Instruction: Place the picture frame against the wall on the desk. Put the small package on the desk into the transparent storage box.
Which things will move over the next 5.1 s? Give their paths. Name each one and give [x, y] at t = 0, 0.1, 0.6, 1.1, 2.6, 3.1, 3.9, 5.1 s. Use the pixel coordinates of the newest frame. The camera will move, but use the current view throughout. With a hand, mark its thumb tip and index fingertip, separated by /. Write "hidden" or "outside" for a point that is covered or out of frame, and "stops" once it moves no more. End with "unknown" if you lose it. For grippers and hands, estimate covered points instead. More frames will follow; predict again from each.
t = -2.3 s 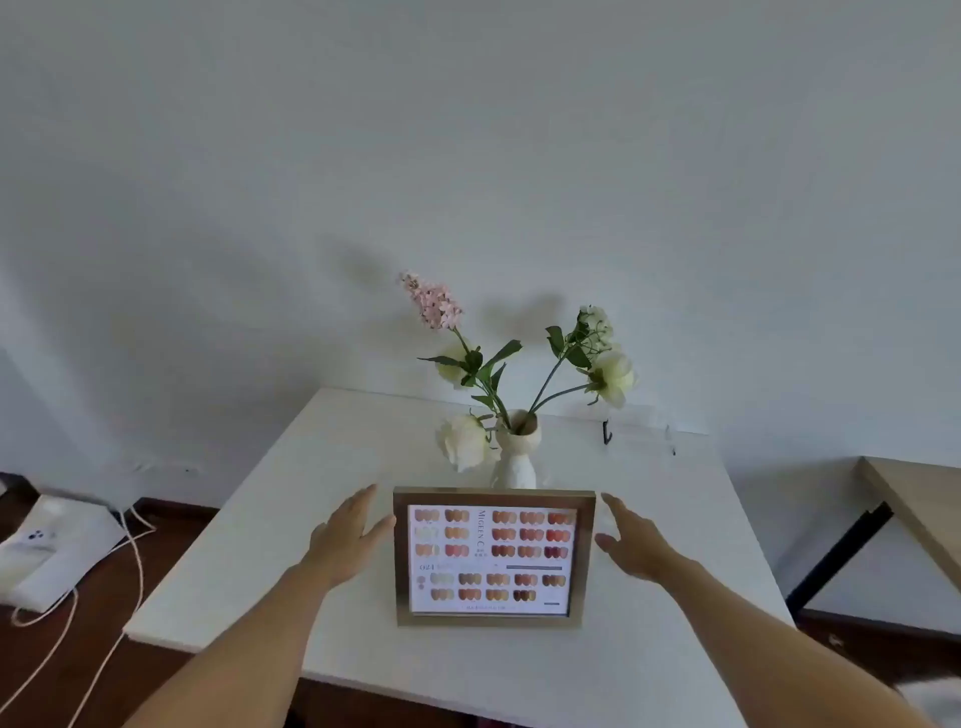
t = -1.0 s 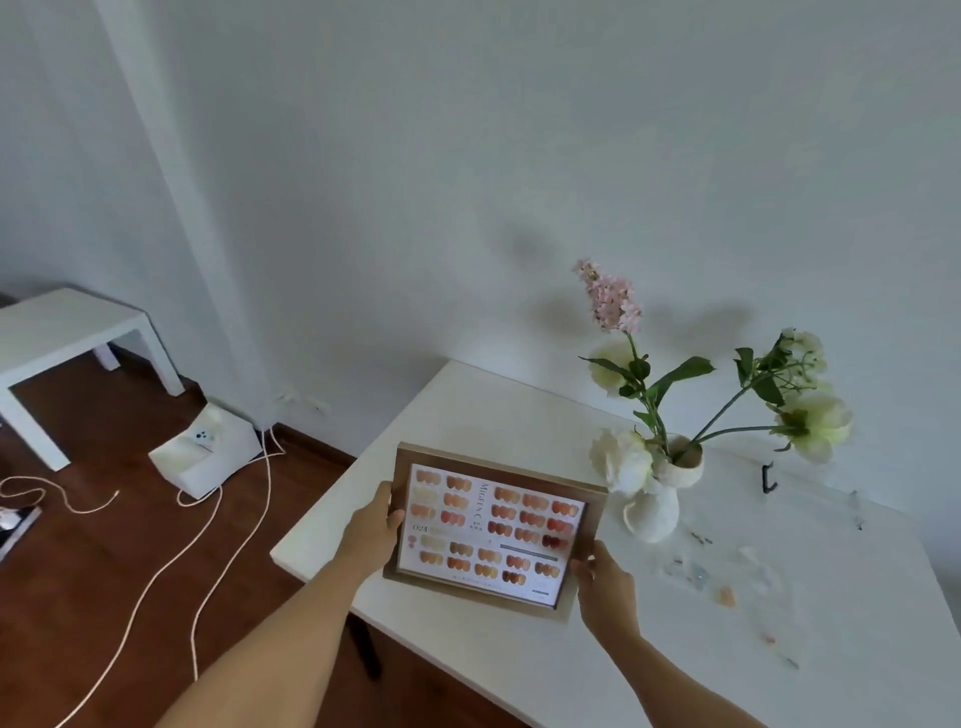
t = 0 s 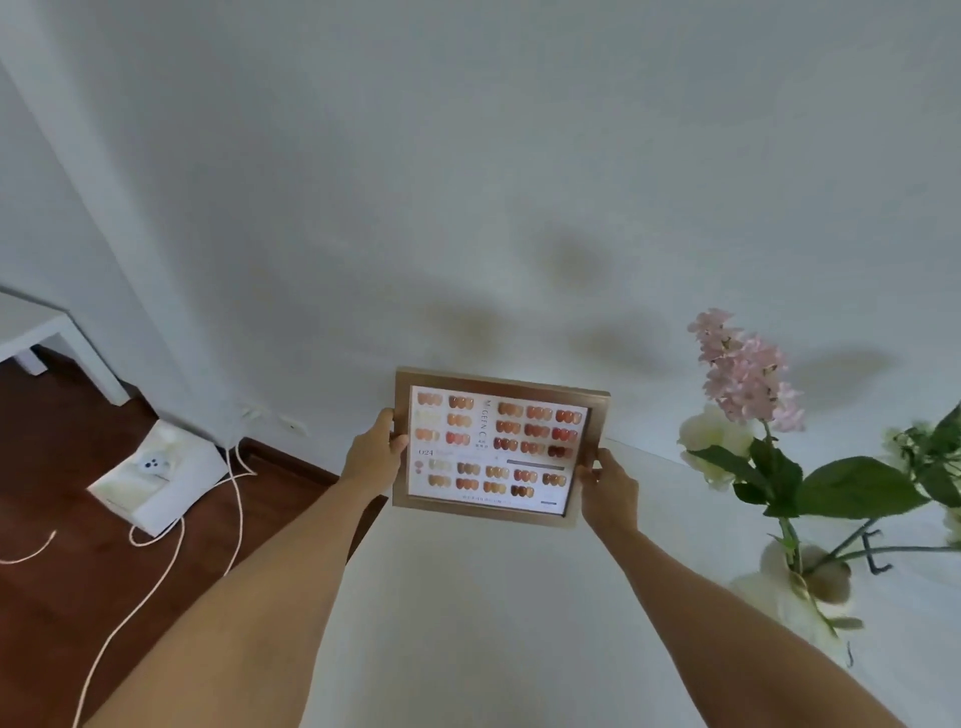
wooden picture frame with nail color chart: [495, 447] [503, 433] [523, 390] [523, 377] stops
left hand: [406, 434]/[401, 422] [415, 419]/[410, 408] [449, 368]/[447, 360] [455, 354]/[452, 347] [551, 609]/[548, 561] outside outside/[832, 678] [929, 646]/[931, 641]
right hand: [587, 464]/[584, 458] [591, 451]/[588, 444] [591, 413]/[593, 410] [585, 404]/[587, 400] outside outside outside outside

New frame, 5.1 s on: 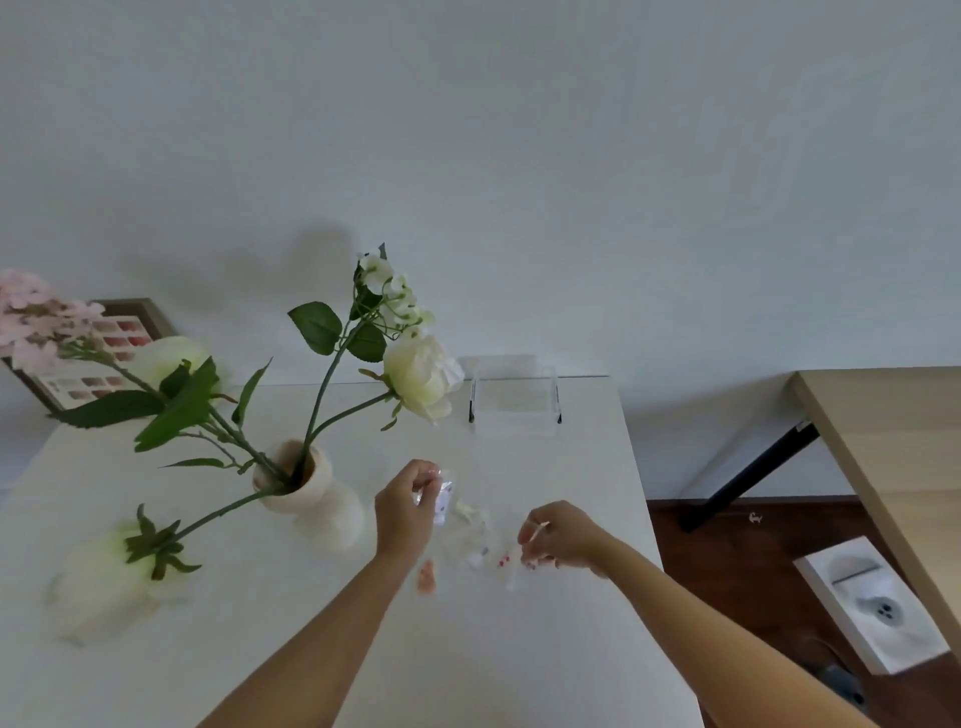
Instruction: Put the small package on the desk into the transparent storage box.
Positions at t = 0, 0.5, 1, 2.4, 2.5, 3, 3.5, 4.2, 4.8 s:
small clear packet with red bits: [514, 557] [545, 389] hidden hidden hidden hidden hidden hidden hidden
small clear plastic packet: [443, 500] [505, 388] hidden hidden hidden hidden hidden hidden hidden
small clear packet with silver pieces: hidden hidden hidden [397, 588] [392, 586] [431, 507] [509, 385] hidden hidden
small clear packet with gold pieces: [478, 546] [478, 546] [478, 546] [491, 577] [492, 575] [527, 476] [551, 358] hidden hidden
small clear packet with dark beads: [394, 505] [394, 505] [394, 505] [394, 505] [394, 505] [394, 505] [394, 505] [410, 533] [426, 559]
small clear packet with cream pieces: [466, 513] [466, 513] [466, 513] [466, 513] [466, 513] [466, 513] [466, 513] [466, 513] [503, 555]
left hand: [436, 481]/[440, 475] [488, 387]/[486, 393] [501, 390]/[489, 399] [387, 611]/[391, 587] [387, 609]/[388, 586] [427, 513]/[423, 520] [496, 396]/[498, 393] [424, 469]/[412, 444] [431, 546]/[411, 521]
right hand: [533, 562]/[525, 550] [568, 407]/[566, 401] [548, 391]/[554, 381] [482, 567]/[502, 546] [484, 567]/[502, 556] [538, 493]/[542, 485] [561, 377]/[568, 371] [509, 448]/[505, 438] [513, 560]/[500, 554]

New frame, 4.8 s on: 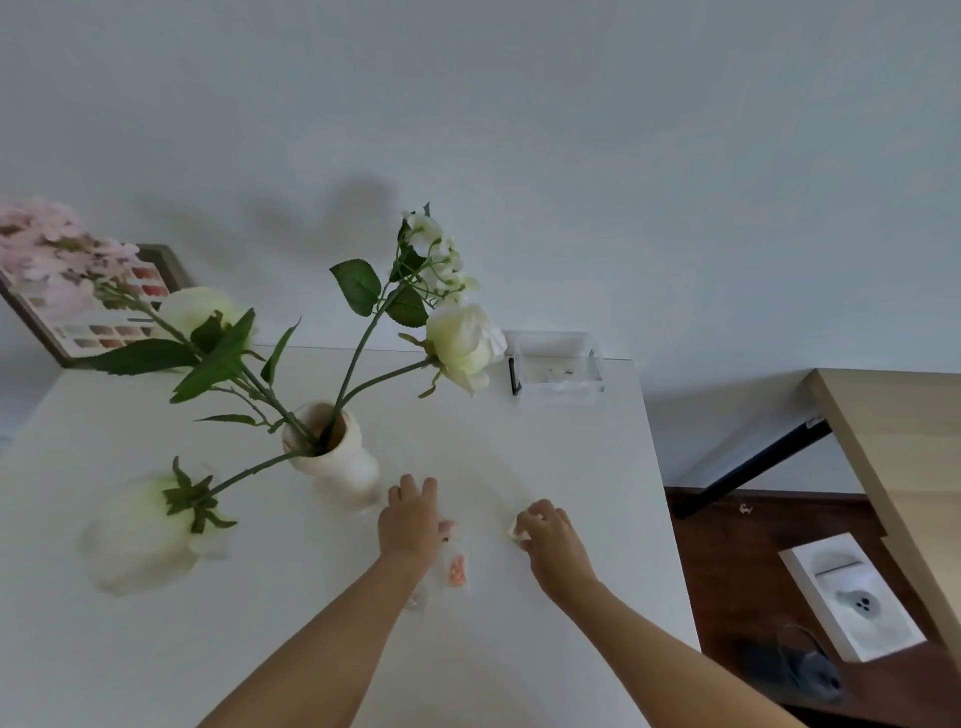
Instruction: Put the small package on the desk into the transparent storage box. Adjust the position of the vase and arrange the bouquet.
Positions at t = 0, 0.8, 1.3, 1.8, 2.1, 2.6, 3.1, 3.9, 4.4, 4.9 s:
small clear packet with orange pieces: [456, 570] [456, 570] [467, 602] [468, 600] [468, 605] [495, 597] [599, 465] hidden hidden hidden
small clear packet with dark beads: [444, 530] [389, 587] [389, 596] [388, 577] [388, 565] [459, 516] [544, 373] hidden hidden hidden
small clear packet with cream pieces: [518, 530] [503, 569] [471, 587] [473, 588] [472, 593] [497, 588] [608, 468] hidden hidden hidden
small clear packet with pale beads: [416, 597] [386, 610] [388, 603] [414, 574] [431, 556] [458, 525] [546, 382] hidden hidden hidden
left hand: [450, 517]/[430, 491] [376, 561]/[364, 554] [399, 638]/[386, 590] [344, 655]/[366, 634] [390, 560]/[386, 577] [458, 502]/[459, 508] [535, 367]/[535, 370] [532, 372]/[514, 361] [472, 438]/[461, 429] [335, 478]/[320, 465]
right hand: [531, 536]/[518, 529] [506, 573]/[503, 592] [469, 612]/[462, 571] [478, 603]/[472, 577] [486, 602]/[472, 570] [495, 596]/[494, 591] [592, 457]/[594, 466] [600, 372]/[601, 359] [546, 417]/[543, 409] [395, 463]/[385, 448]

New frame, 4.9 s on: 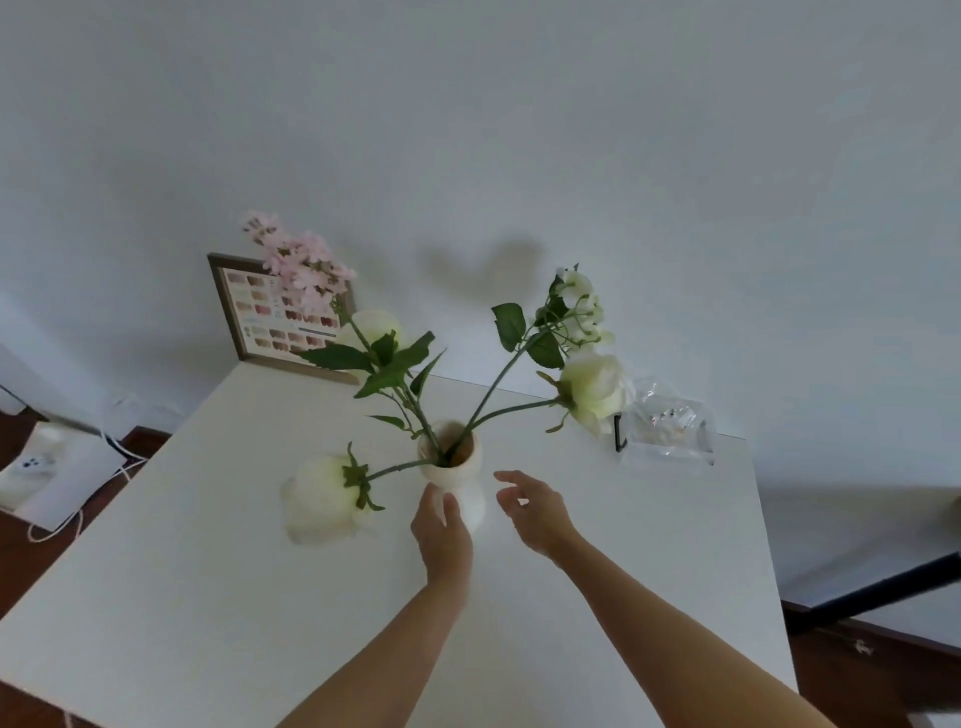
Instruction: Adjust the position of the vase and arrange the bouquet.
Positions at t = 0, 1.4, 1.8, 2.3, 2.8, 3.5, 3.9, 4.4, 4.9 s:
white ceramic vase: [456, 480] [468, 392] [453, 411] stops
bouquet of pink and white flowers: [432, 368] [489, 308] [492, 302] [492, 303] [485, 306] [490, 311] [483, 314] [480, 321] [470, 333]
left hand: [449, 493]/[435, 479] [452, 395]/[461, 391] [381, 373]/[387, 360] [366, 323]/[376, 311] [396, 323]/[397, 306] [429, 250]/[427, 253] [441, 250]/[444, 255] [450, 275]/[449, 280] [433, 315]/[435, 308]
right hand: [503, 491]/[494, 476] [464, 400]/[472, 394] [549, 433]/[543, 429] [607, 329]/[609, 317] [502, 334]/[515, 317] [592, 258]/[603, 256] [552, 259]/[548, 263] [511, 295]/[520, 292] [498, 301]/[518, 296]

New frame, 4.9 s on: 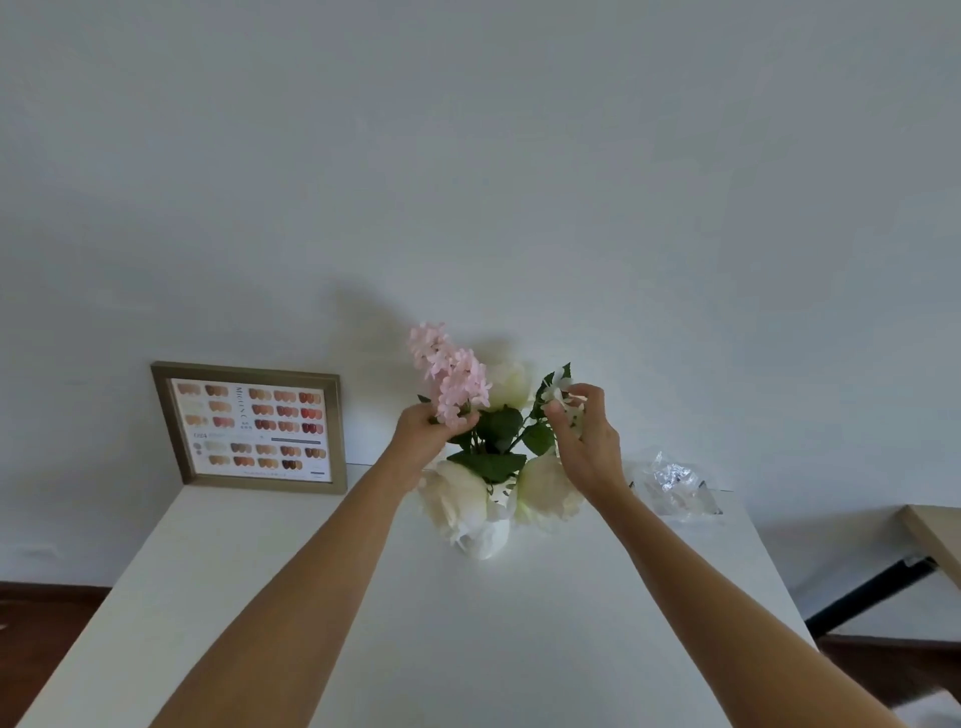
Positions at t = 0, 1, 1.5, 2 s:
left hand: [477, 420]/[471, 411] [428, 390]/[431, 386] [397, 407]/[410, 395] [386, 429]/[400, 416]
right hand: [552, 402]/[563, 393] [536, 416]/[538, 391] [558, 432]/[559, 405] [582, 469]/[584, 440]

